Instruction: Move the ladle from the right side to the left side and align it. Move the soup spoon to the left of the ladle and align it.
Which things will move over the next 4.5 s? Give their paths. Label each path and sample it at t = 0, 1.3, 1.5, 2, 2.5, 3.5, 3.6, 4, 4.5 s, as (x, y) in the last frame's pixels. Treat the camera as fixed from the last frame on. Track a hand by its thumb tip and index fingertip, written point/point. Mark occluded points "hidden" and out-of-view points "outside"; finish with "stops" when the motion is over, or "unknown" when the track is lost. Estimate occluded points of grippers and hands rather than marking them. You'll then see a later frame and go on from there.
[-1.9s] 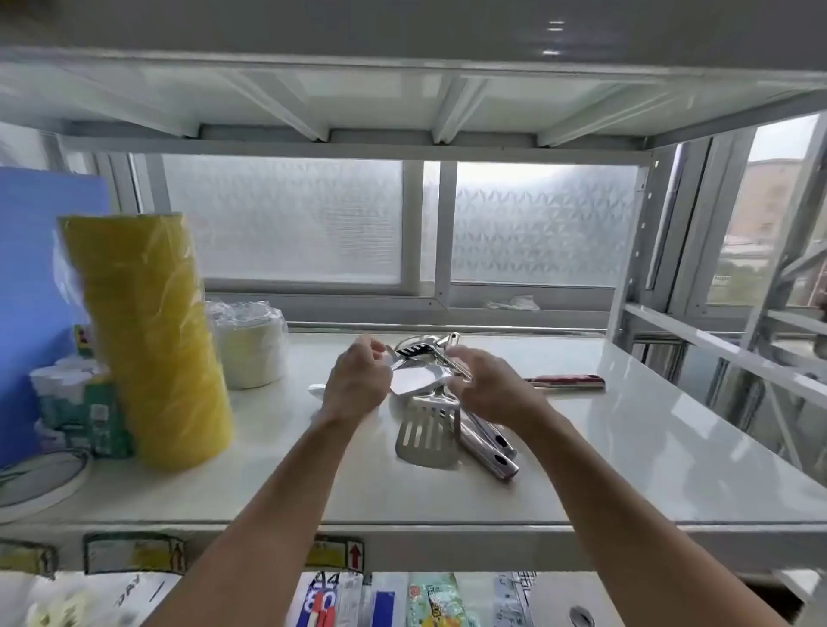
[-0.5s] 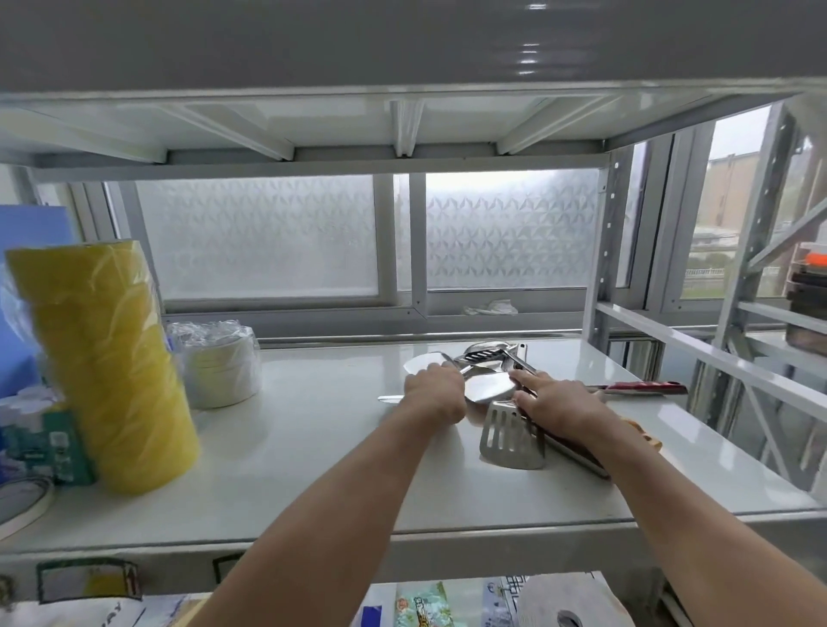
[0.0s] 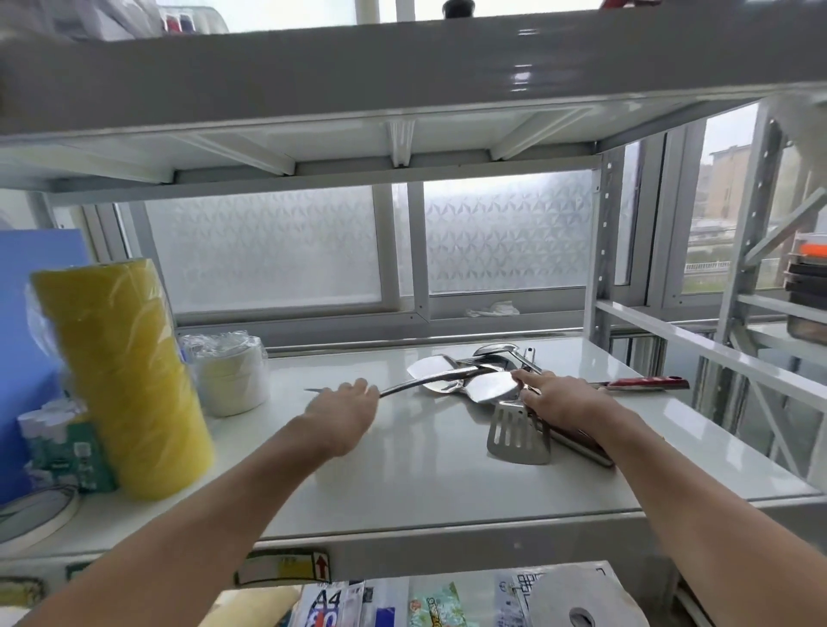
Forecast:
steel spatula with dark red handle tip: (399, 388) (296, 419) (264, 427) (276, 415) stops
steel spatula with red-backed handle: (579, 384) (579, 384) (579, 384) (579, 384) (579, 384) (572, 383) (572, 384) (528, 366) (454, 329)
left hand: (345, 411)/(366, 389) (281, 404)/(285, 420) (266, 421)/(268, 444) (279, 440)/(284, 417) (286, 443)/(285, 414) (287, 439)/(290, 428) stops
right hand: (520, 389)/(511, 369) (300, 444)/(289, 442) (260, 444)/(257, 446) (369, 396)/(350, 392) (597, 388)/(587, 381) (552, 373)/(537, 376) (546, 375)/(541, 378) (494, 362)/(496, 362) (427, 324)/(425, 311)

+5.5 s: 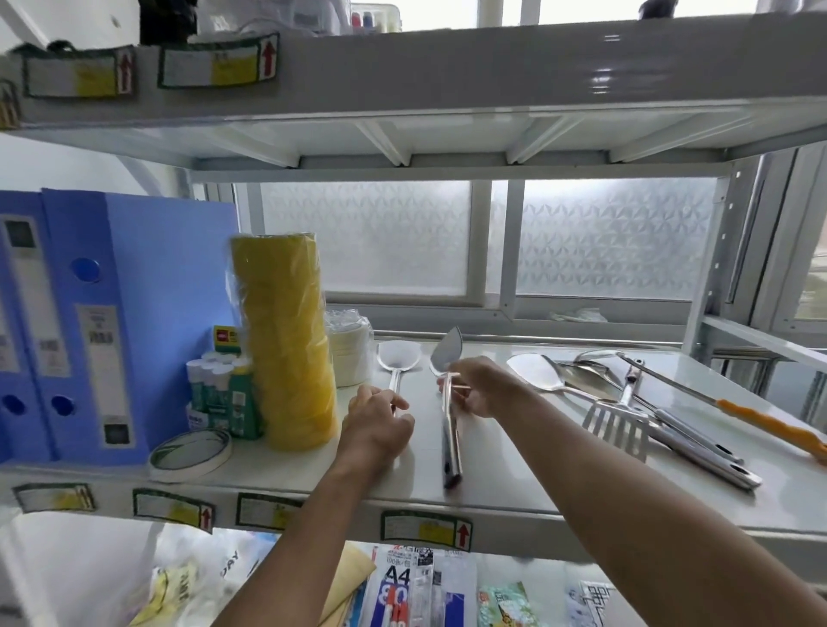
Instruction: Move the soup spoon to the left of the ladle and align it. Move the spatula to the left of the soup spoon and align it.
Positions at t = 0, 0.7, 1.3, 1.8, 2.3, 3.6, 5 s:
steel spatula with red-backed handle: (447, 401) (441, 394) (414, 386) (402, 389) (402, 388) stops
steel spatula with rounded blade: (618, 414) (618, 414) (618, 414) (618, 414) (607, 413) (555, 401) (415, 392)
right hand: (447, 374)/(443, 376) (409, 435)/(428, 401) (403, 427)/(411, 395) (567, 381)/(562, 389) (589, 417)/(614, 404) (563, 414)/(581, 425) (628, 386)/(595, 386)

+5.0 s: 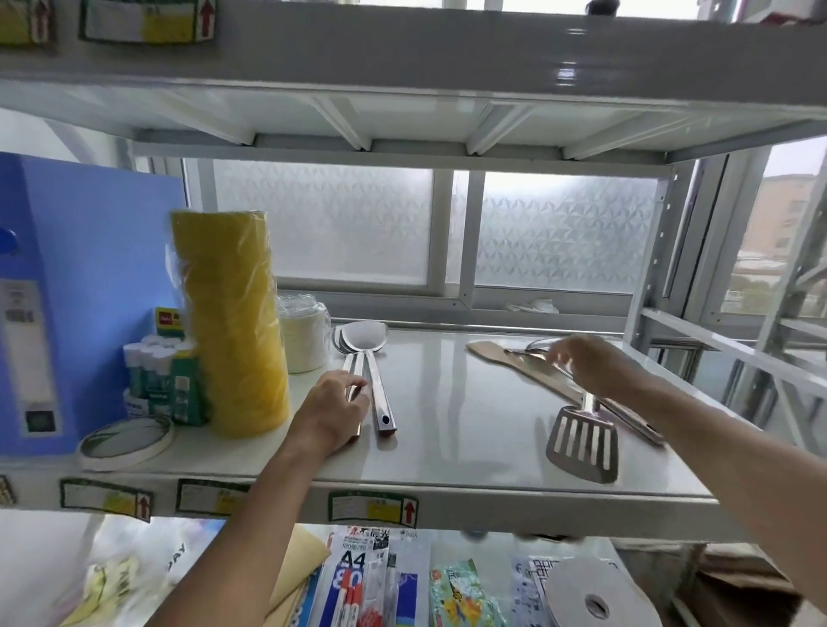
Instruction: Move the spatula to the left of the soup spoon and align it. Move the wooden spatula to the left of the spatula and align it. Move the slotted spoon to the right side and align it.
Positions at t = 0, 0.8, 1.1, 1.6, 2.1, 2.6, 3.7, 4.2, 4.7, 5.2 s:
wooden spatula: (527, 370) (527, 370) (527, 370) (524, 357) (400, 352) (382, 366) (385, 373) stops
wide slotted steel turner: (588, 408) (582, 400) (615, 411) (608, 412) (608, 412) (608, 412) (599, 404) (593, 289) (513, 336) (454, 377)
slotted steel turner with long handle: (588, 394) (588, 394) (588, 394) (588, 394) (588, 394) (588, 394) (588, 394) (588, 394) (611, 393) (627, 392)
left hand: (362, 390)/(363, 377) (384, 396)/(389, 383) (383, 396)/(389, 384) (382, 398)/(388, 387) (379, 395)/(378, 383) (375, 391)/(358, 377) (361, 390)/(356, 398) (372, 375)/(375, 357) (472, 365)/(481, 367) (459, 397)/(458, 396)
right hand: (579, 367)/(549, 369) (596, 401)/(581, 401) (596, 382)/(589, 398) (561, 387)/(560, 380) (418, 368)/(412, 361) (385, 396)/(380, 385) (607, 395)/(588, 397) (562, 303)/(545, 299) (513, 339)/(497, 351) (623, 404)/(626, 386)

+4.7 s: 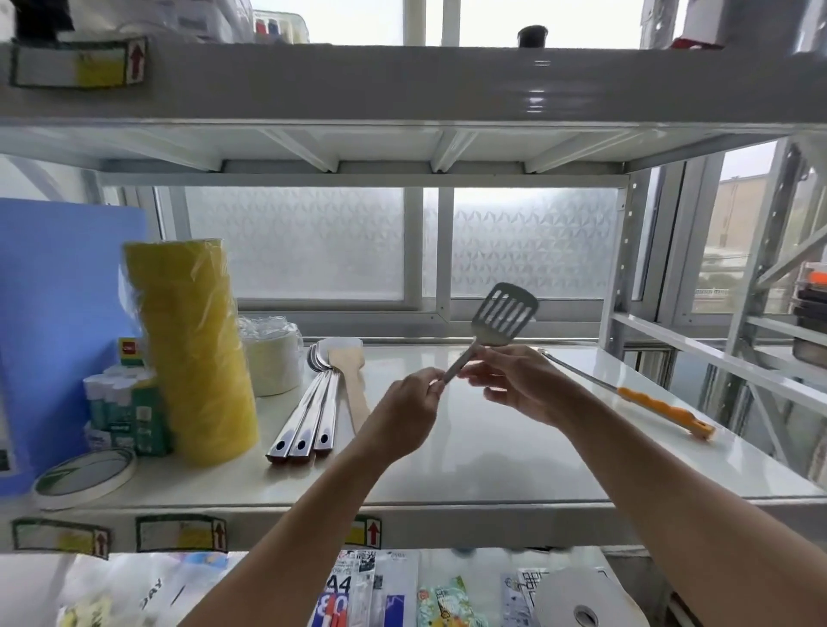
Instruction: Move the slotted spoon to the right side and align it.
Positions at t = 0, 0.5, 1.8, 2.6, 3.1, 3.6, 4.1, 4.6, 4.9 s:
wide slotted steel turner: (473, 349) (420, 392) (439, 387) (449, 388) (453, 387) (453, 387) (472, 388) (498, 399) (523, 390)
slotted steel turner with long handle: (575, 395) (594, 398) (431, 390) (440, 390) (444, 390) (444, 390) (460, 394) (489, 402) (516, 395)
steel ladle with orange handle: (603, 385) (603, 385) (601, 385) (654, 388) (659, 391) (646, 385) stops
left hand: (436, 379)/(447, 381) (427, 411)/(427, 411) (475, 420)/(468, 406) (490, 426)/(477, 409) (488, 423)/(477, 409) (491, 426)/(485, 413) (481, 422)/(480, 421) (496, 458)/(477, 388) (336, 410)/(350, 407)
right hand: (478, 351)/(463, 364) (591, 410)/(594, 392) (582, 386)/(582, 372) (665, 402)/(678, 415) (669, 403)/(685, 425) (607, 393)/(599, 376) (489, 425)/(475, 414) (476, 431)/(469, 407) (519, 421)/(517, 422)

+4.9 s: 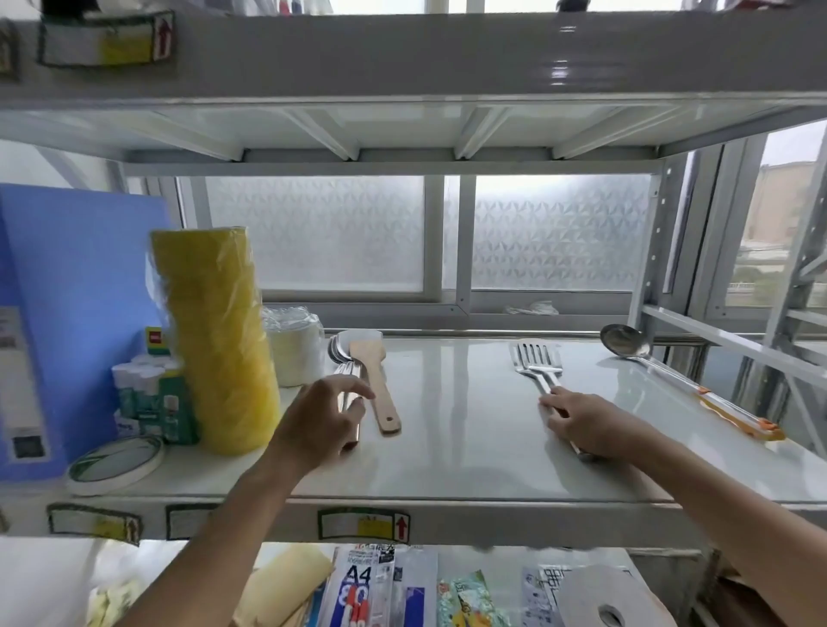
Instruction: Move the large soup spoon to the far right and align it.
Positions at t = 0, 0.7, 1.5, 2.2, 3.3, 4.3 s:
steel spatula with dark red handle tip: (335, 376) (315, 381) (314, 388) (323, 387) stops
steel spatula with red-backed handle: (345, 380) (324, 382) (364, 382) (372, 381) (368, 384) (374, 391)
steel spatula with rounded blade: (355, 390) (344, 381) (386, 384) (389, 382) (392, 382) (441, 386)
wooden spatula: (379, 384) (366, 376) (400, 378) (405, 377) (405, 376) (455, 379)
wide slotted steel turner: (553, 384) (595, 393) stops
slotted steel turner with long handle: (545, 389) (585, 397) stops
left hand: (360, 403)/(375, 399) (314, 417)/(341, 397) (338, 419)/(341, 391) (347, 425)/(346, 390) (372, 413)/(389, 380) (399, 428)/(393, 411)
right hand: (547, 416)/(545, 417) (318, 416)/(322, 394) (356, 415)/(371, 385) (361, 410)/(375, 386) (379, 403)/(378, 409) (447, 411)/(441, 395)

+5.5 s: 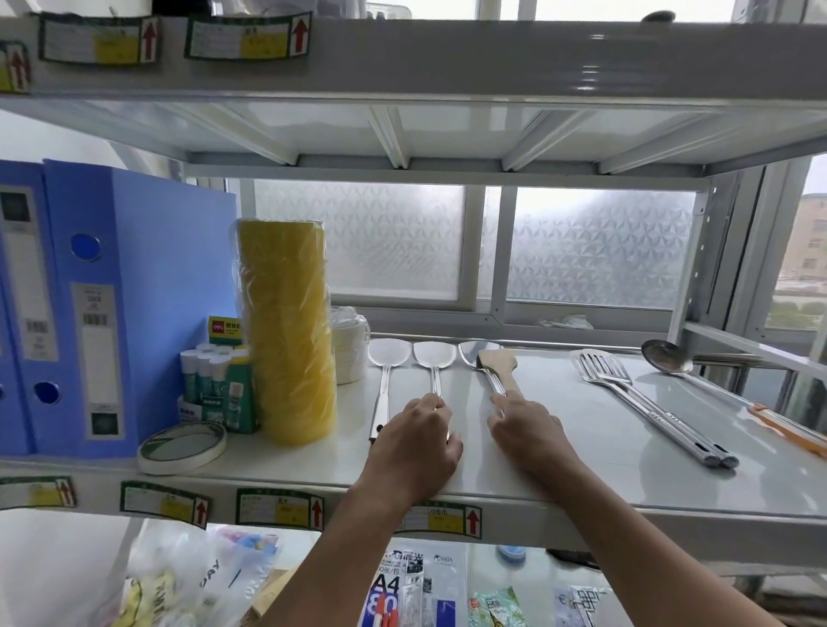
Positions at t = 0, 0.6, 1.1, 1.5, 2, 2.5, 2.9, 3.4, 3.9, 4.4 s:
wooden spatula: (510, 385) (510, 385) (510, 385) (510, 385) (509, 388) (510, 390) (510, 391) (541, 374) (505, 369) (507, 375)
right hand: (497, 416)/(491, 397) (494, 413)/(489, 399) (492, 413)/(486, 400) (491, 416)/(485, 399) (508, 401)/(495, 405) (520, 411)/(520, 398) (532, 409)/(524, 402) (566, 400)/(544, 372) (480, 402)/(487, 369) (490, 422)/(491, 373)

